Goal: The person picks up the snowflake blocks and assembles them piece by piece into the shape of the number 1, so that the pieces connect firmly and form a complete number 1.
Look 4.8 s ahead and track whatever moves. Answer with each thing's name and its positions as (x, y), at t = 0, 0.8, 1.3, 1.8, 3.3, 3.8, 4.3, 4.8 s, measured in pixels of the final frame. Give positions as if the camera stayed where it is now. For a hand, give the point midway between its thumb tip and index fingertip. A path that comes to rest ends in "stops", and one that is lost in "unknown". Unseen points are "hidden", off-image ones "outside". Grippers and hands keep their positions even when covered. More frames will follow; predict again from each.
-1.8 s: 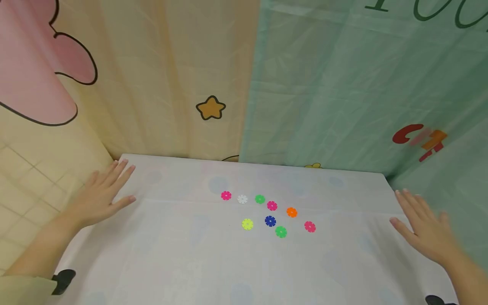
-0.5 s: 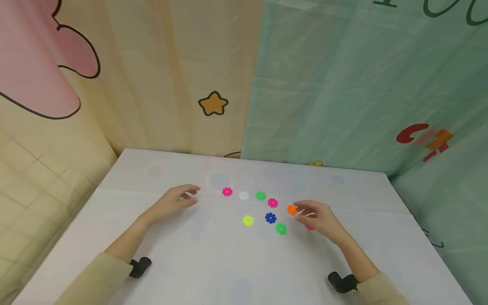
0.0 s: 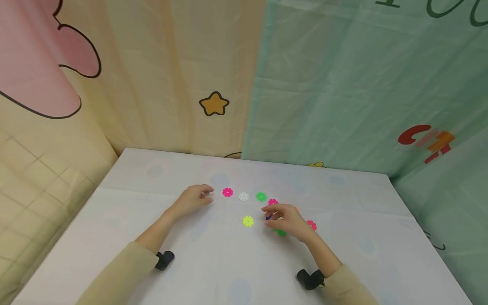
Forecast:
magenta snowflake block: (227, 192) (227, 192) (228, 191) (228, 191) (246, 218) (247, 222) stops
yellow snowflake block: (248, 221) (248, 221) (247, 220) (247, 220) (256, 207) (256, 212) stops
left hand: (210, 196) (226, 190) (226, 192) (228, 191) (246, 219) stops
right hand: (262, 219) (244, 220) (244, 223) (244, 221) (255, 208) (255, 212) stops

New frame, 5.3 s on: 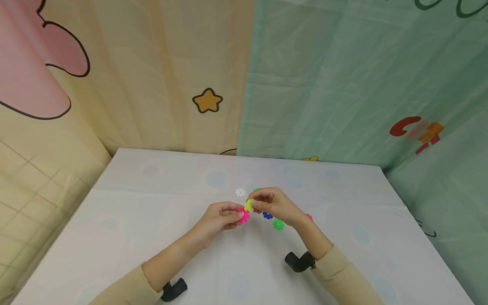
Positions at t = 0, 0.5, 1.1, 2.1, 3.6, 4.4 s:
magenta snowflake block: (243, 216) (242, 216) (241, 221) (246, 222) (244, 228) (241, 226)
yellow snowflake block: (249, 205) (248, 206) (244, 211) (248, 211) (248, 214) (241, 212)
right hand: (248, 205) (246, 206) (243, 214) (248, 209) (254, 211) (298, 205)

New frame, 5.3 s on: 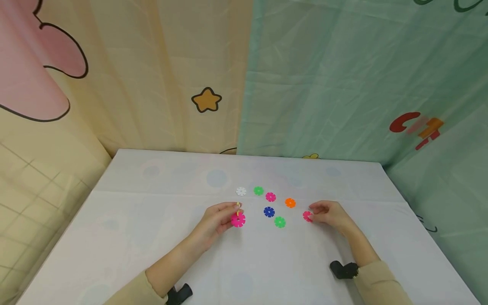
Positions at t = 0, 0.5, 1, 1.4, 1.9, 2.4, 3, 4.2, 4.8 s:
yellow snowflake block: (238, 208) (239, 209) (239, 211) (241, 211) (240, 211) (241, 211) (244, 213) (245, 212) (248, 216)
pink snowflake block: (308, 216) (307, 217) (307, 216) (306, 217) (298, 214) (284, 205) (263, 199) (249, 202) (251, 206)
left hand: (238, 207) (239, 208) (240, 209) (240, 211) (239, 210) (241, 210) (244, 212) (246, 214) (247, 218)
right hand: (309, 214) (305, 217) (306, 218) (306, 219) (298, 212) (281, 203) (260, 197) (247, 201) (248, 205)

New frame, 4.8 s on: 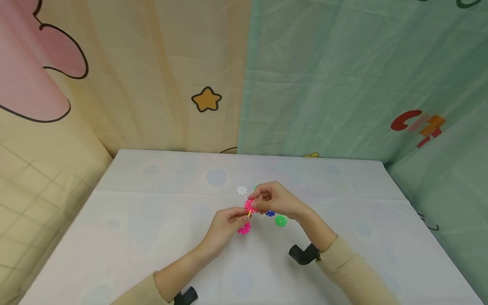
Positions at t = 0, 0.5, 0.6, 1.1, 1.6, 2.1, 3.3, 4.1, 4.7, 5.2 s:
yellow snowflake block: (249, 215) (243, 207) (245, 209) (248, 211) (244, 207) (246, 209) (242, 218) (243, 215) stops
left hand: (247, 217) (244, 208) (245, 210) (249, 211) (244, 208) (246, 210) (244, 209) (243, 207) (239, 204) (239, 205)
right hand: (248, 205) (247, 198) (247, 199) (249, 199) (244, 198) (247, 199) (245, 206) (257, 201) (278, 194) (291, 194)

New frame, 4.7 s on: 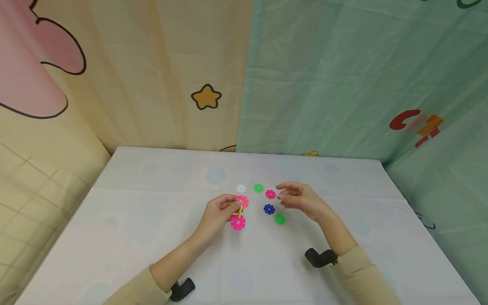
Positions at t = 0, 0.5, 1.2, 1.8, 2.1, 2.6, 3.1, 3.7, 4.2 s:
orange snowflake block: (291, 200) (291, 200) (291, 200) (290, 199) (291, 200) (290, 200) (285, 200) (275, 198) (266, 203)
right hand: (277, 193) (291, 193) (292, 197) (289, 200) (290, 201) (290, 199) (284, 198) (275, 197) (266, 201)

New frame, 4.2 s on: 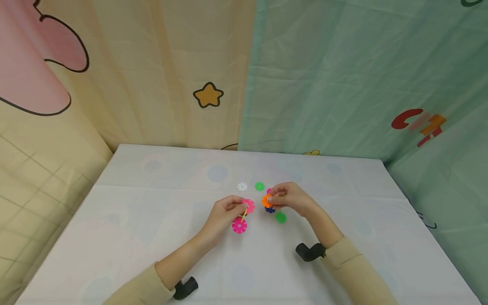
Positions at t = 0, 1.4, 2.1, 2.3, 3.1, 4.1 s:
orange snowflake block: (268, 201) (260, 195) (256, 197) stops
right hand: (267, 200) (259, 193) (256, 197) stops

